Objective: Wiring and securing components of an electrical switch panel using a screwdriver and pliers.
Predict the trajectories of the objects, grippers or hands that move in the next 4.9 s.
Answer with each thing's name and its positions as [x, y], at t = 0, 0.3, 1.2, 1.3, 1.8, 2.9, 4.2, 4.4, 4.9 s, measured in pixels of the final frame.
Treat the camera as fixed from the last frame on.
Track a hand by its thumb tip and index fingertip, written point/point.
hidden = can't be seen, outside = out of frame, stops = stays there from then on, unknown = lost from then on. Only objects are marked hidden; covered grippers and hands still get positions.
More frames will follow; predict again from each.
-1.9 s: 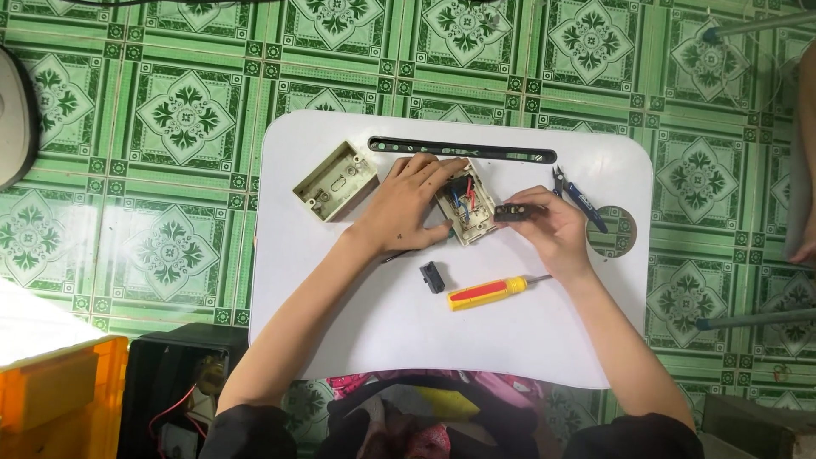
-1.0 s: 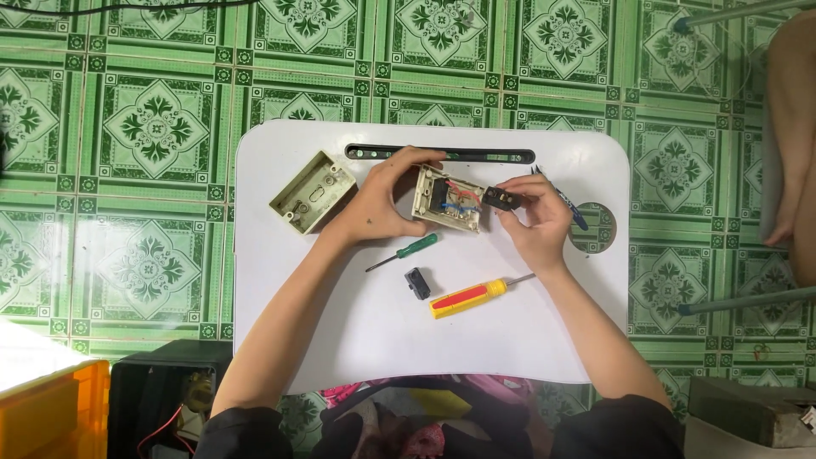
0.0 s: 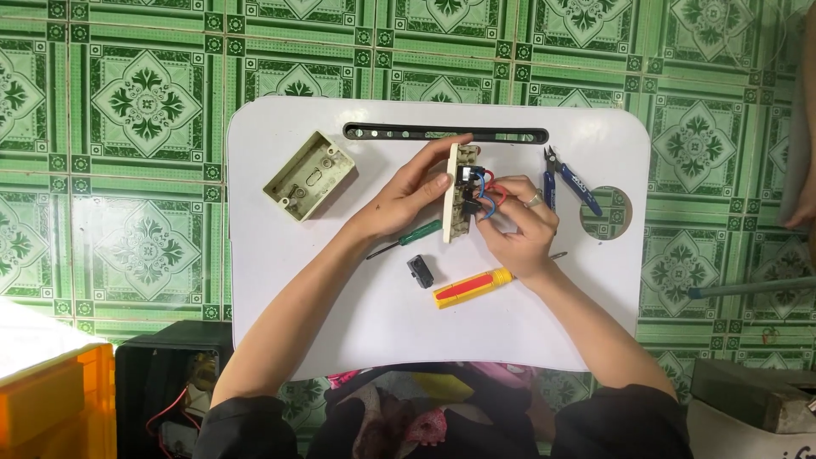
cream switch panel with red and blue wires: [458, 193] [466, 190] [463, 169] [464, 170] [518, 184] [492, 171] [469, 236] stops
black switch module: [472, 205] [467, 204] [467, 189] [468, 188] hidden [517, 209] [513, 172] stops
left hand: [453, 180]/[473, 140] [461, 211]/[473, 141] [455, 189]/[467, 139] [460, 184]/[463, 144] [481, 178]/[451, 157] [428, 161]/[455, 147] [467, 176]/[476, 161] [468, 168]/[479, 158] [490, 161]/[502, 149]
right hand: [479, 204]/[480, 199] [477, 203]/[482, 202] [479, 193]/[485, 195] [470, 199]/[480, 196] [471, 204]/[487, 201] [524, 208]/[497, 186] [511, 176]/[509, 153] [516, 173]/[518, 150] [510, 183]/[511, 151]

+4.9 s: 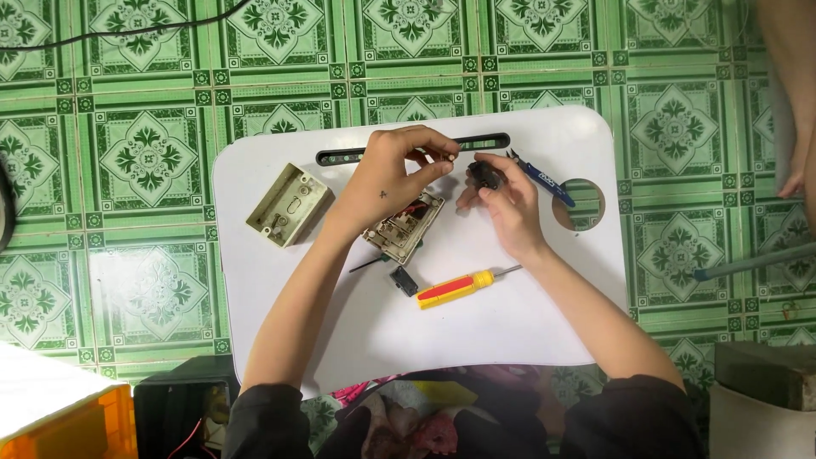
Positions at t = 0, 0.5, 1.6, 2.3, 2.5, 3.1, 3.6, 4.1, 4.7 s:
cream switch panel with red and blue wires: [405, 223] [405, 223] hidden [414, 212] [414, 213] [425, 197] [424, 186] [428, 200] [425, 190]
black switch module: [483, 176] [478, 179] hidden [474, 180] [474, 179] [475, 182] [482, 185] [461, 200] [462, 196]
small brass terminal: [450, 158] [461, 174] hidden hidden hidden hidden hidden hidden hidden
left hand: [446, 167]/[455, 155] [460, 186]/[463, 168] [455, 191]/[458, 179] [417, 239]/[404, 189] [410, 241]/[404, 188] [421, 221]/[434, 157] [428, 213]/[452, 137] [432, 228]/[471, 153] [435, 228]/[472, 154]
right hand: [480, 187]/[478, 157] [470, 199]/[481, 159] [455, 203]/[465, 173] [457, 198]/[479, 161] [460, 198]/[479, 160] [460, 202]/[479, 165] [467, 204]/[486, 163] [449, 222]/[466, 178] [471, 207]/[474, 176]

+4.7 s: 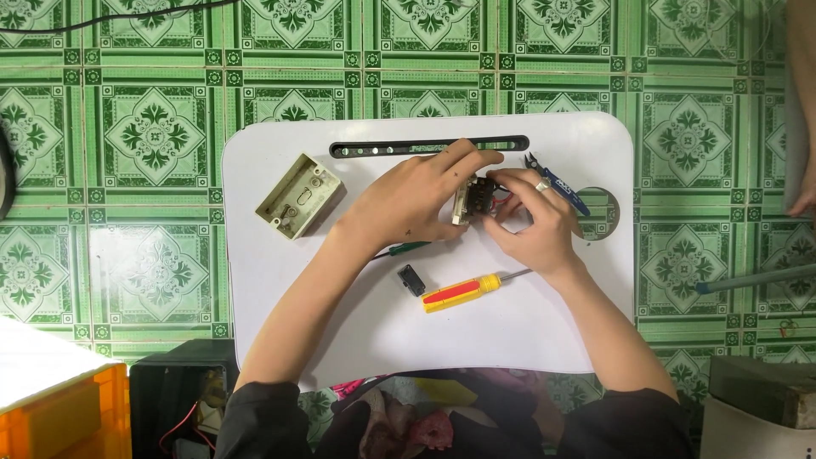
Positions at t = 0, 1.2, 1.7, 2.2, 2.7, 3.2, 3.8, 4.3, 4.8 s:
cream switch panel with red and blue wires: [464, 200] [461, 203] [448, 202] [448, 202] [448, 201] [448, 202] [450, 204] [482, 194] [481, 192]
black switch module: [479, 199] [474, 204] [456, 200] [452, 203] stops
yellow and red screwdriver: [462, 292] [462, 292] [462, 292] [462, 292] [462, 292] [453, 295] [502, 203] [339, 136] [341, 135]
left hand: [450, 230]/[495, 157] [450, 235]/[485, 180] [443, 232]/[459, 168] [437, 233]/[446, 172] [435, 224]/[446, 172] [438, 222]/[443, 167] [440, 222]/[446, 171] [440, 217]/[436, 185] [439, 217]/[433, 186]
right hand: [487, 210]/[493, 179] [474, 219]/[476, 192] [463, 213]/[457, 205] [460, 222]/[451, 204] [456, 231]/[442, 224] [473, 304]/[466, 277] [476, 194]/[499, 170] [323, 168]/[328, 129] [320, 167]/[329, 127]

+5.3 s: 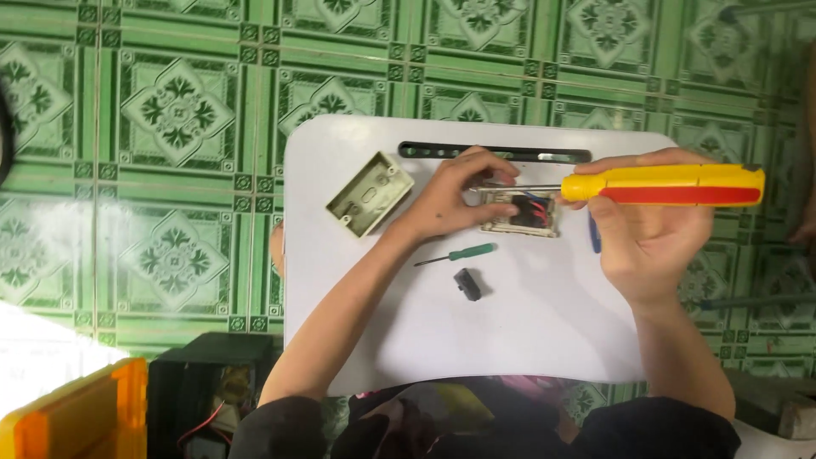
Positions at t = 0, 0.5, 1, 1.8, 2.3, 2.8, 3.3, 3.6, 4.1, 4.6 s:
yellow and red screwdriver: [660, 185] [700, 196] [689, 189] [695, 186] [666, 201] [683, 199] [630, 206] [606, 202] [596, 187] [613, 204]
left hand: [512, 217]/[515, 178] [508, 215]/[514, 198] [507, 204]/[509, 197] [506, 207]/[508, 200] [506, 206]/[509, 199] [512, 236]/[513, 200] [508, 232]/[511, 197] [511, 229]/[513, 198] [511, 230]/[510, 198] [503, 229]/[507, 197]
right hand: [589, 195]/[638, 162] [617, 202]/[676, 172] [614, 196]/[665, 170] [618, 199]/[673, 167] [586, 212]/[624, 179] [594, 205]/[620, 176] [557, 206]/[589, 179] [541, 201]/[573, 179] [532, 193]/[559, 162] [586, 204]/[594, 186]

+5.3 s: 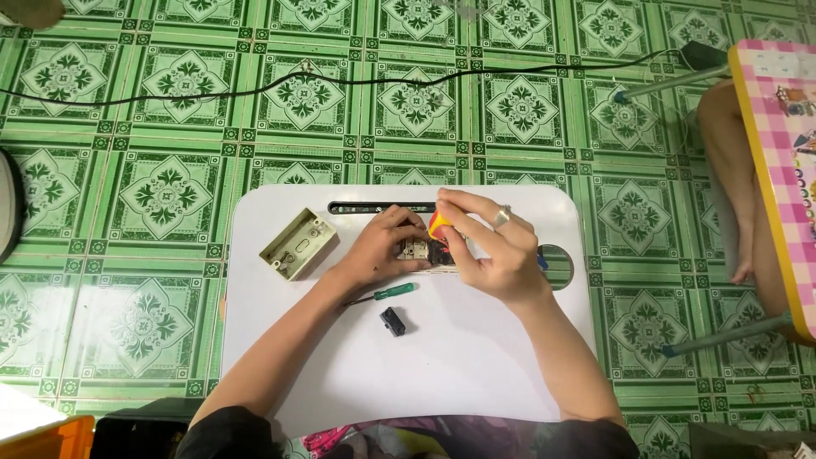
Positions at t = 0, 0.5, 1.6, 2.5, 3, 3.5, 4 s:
yellow and red screwdriver: [441, 226] [444, 218] [445, 213] [442, 215] [445, 213] [452, 208] [452, 208]
right hand: [440, 222]/[436, 207] [448, 219]/[438, 210] [457, 206]/[443, 194] [432, 223]/[428, 215] [437, 219]/[435, 205] [440, 215]/[438, 202] [457, 221]/[438, 201]

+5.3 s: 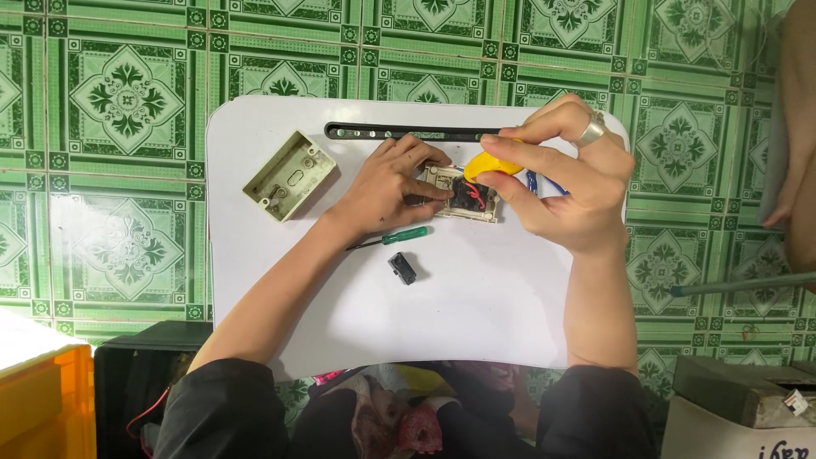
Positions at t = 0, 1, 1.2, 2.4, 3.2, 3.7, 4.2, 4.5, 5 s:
cream switch panel with red and blue wires: [459, 194] [451, 193] [451, 193] [451, 193] [451, 193] [454, 204] [444, 172] [431, 159] [441, 157]
black switch module: [402, 268] [402, 268] [402, 268] [400, 272] [441, 253] [472, 245] [477, 233] [490, 215] [462, 231]
yellow and red screwdriver: [493, 163] [576, 274] [545, 298] [510, 291] [496, 299] stops
left hand: [437, 207]/[449, 196] [423, 179]/[440, 188] [390, 218]/[385, 217] [396, 263]/[386, 261] [435, 261]/[432, 261] [438, 233]/[459, 165] [452, 211]/[433, 129] [452, 196]/[422, 136] [447, 193]/[427, 122]
right hand: [472, 173]/[487, 147] [611, 288]/[626, 272] [564, 315]/[584, 299] [528, 299]/[527, 287] [433, 258]/[445, 238] [469, 250]/[473, 243] [474, 240]/[483, 232] [487, 222]/[500, 210] [472, 239]/[470, 226]

